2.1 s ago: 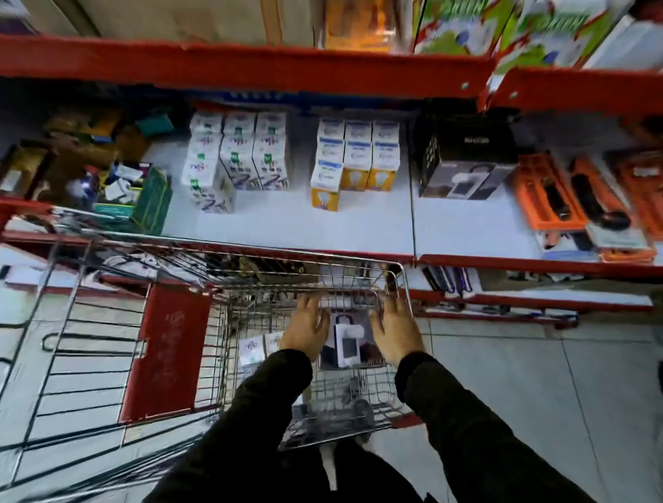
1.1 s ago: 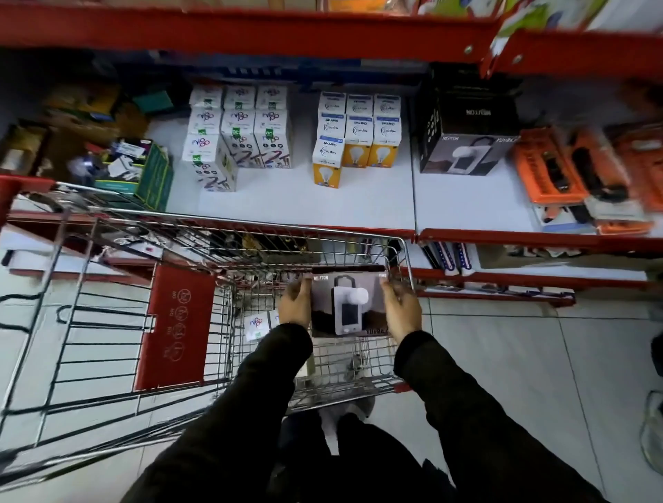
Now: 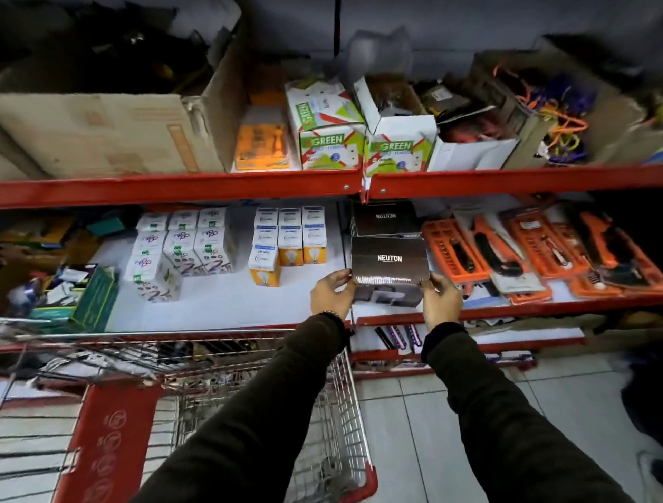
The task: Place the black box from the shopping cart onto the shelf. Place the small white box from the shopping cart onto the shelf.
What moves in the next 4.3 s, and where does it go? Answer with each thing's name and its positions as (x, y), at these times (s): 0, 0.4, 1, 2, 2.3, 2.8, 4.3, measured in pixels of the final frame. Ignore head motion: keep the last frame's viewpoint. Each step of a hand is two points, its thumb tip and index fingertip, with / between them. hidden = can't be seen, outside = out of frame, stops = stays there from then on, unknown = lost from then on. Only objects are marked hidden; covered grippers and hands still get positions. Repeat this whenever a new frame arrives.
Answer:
small white box with green label: hidden hidden hidden (203, 441) (206, 438) (192, 400) (177, 279)
small white box with green label: hidden hidden hidden (216, 432) (224, 425) (217, 394) (207, 274)
left hand: (354, 282)/(350, 275) (366, 284)/(360, 278) (300, 326)/(301, 310) (196, 454)/(201, 421) (195, 456)/(205, 421) (184, 422)/(183, 374) (166, 297)/(173, 267)
right hand: (423, 282)/(424, 276) (431, 278)/(431, 273) (348, 324)/(351, 305) (230, 444)/(219, 410) (230, 441)/(226, 405) (205, 420)/(216, 373) (209, 298)/(208, 276)

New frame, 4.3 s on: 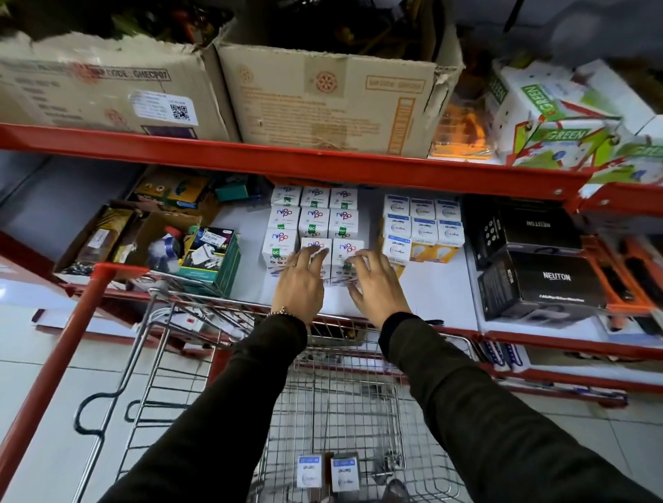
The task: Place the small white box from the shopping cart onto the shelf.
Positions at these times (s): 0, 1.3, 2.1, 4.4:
white, blue and yellow bulb box: (311, 472) (323, 455) (422, 383) (423, 259)
white, blue and yellow bulb box: (345, 474) (352, 456) (462, 391) (456, 260)
left hand: (314, 278)/(322, 248) (318, 474)/(325, 436) (428, 395)/(415, 362) (421, 259)/(384, 269)
right hand: (354, 287)/(353, 262) (362, 470)/(355, 438) (446, 415)/(453, 363) (457, 263)/(454, 270)

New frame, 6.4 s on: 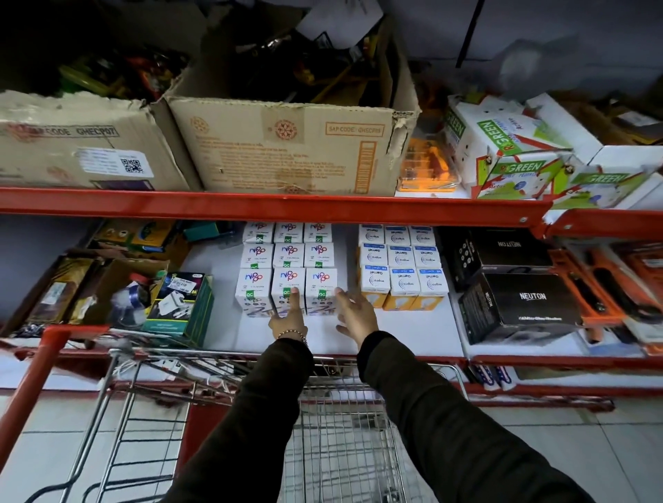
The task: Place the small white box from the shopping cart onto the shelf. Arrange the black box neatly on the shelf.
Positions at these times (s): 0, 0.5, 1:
left hand: (295, 291)/(285, 313) (403, 321)/(392, 328) (517, 317)/(495, 310)
right hand: (337, 288)/(343, 293) (464, 350)/(460, 351) (568, 321)/(563, 324)

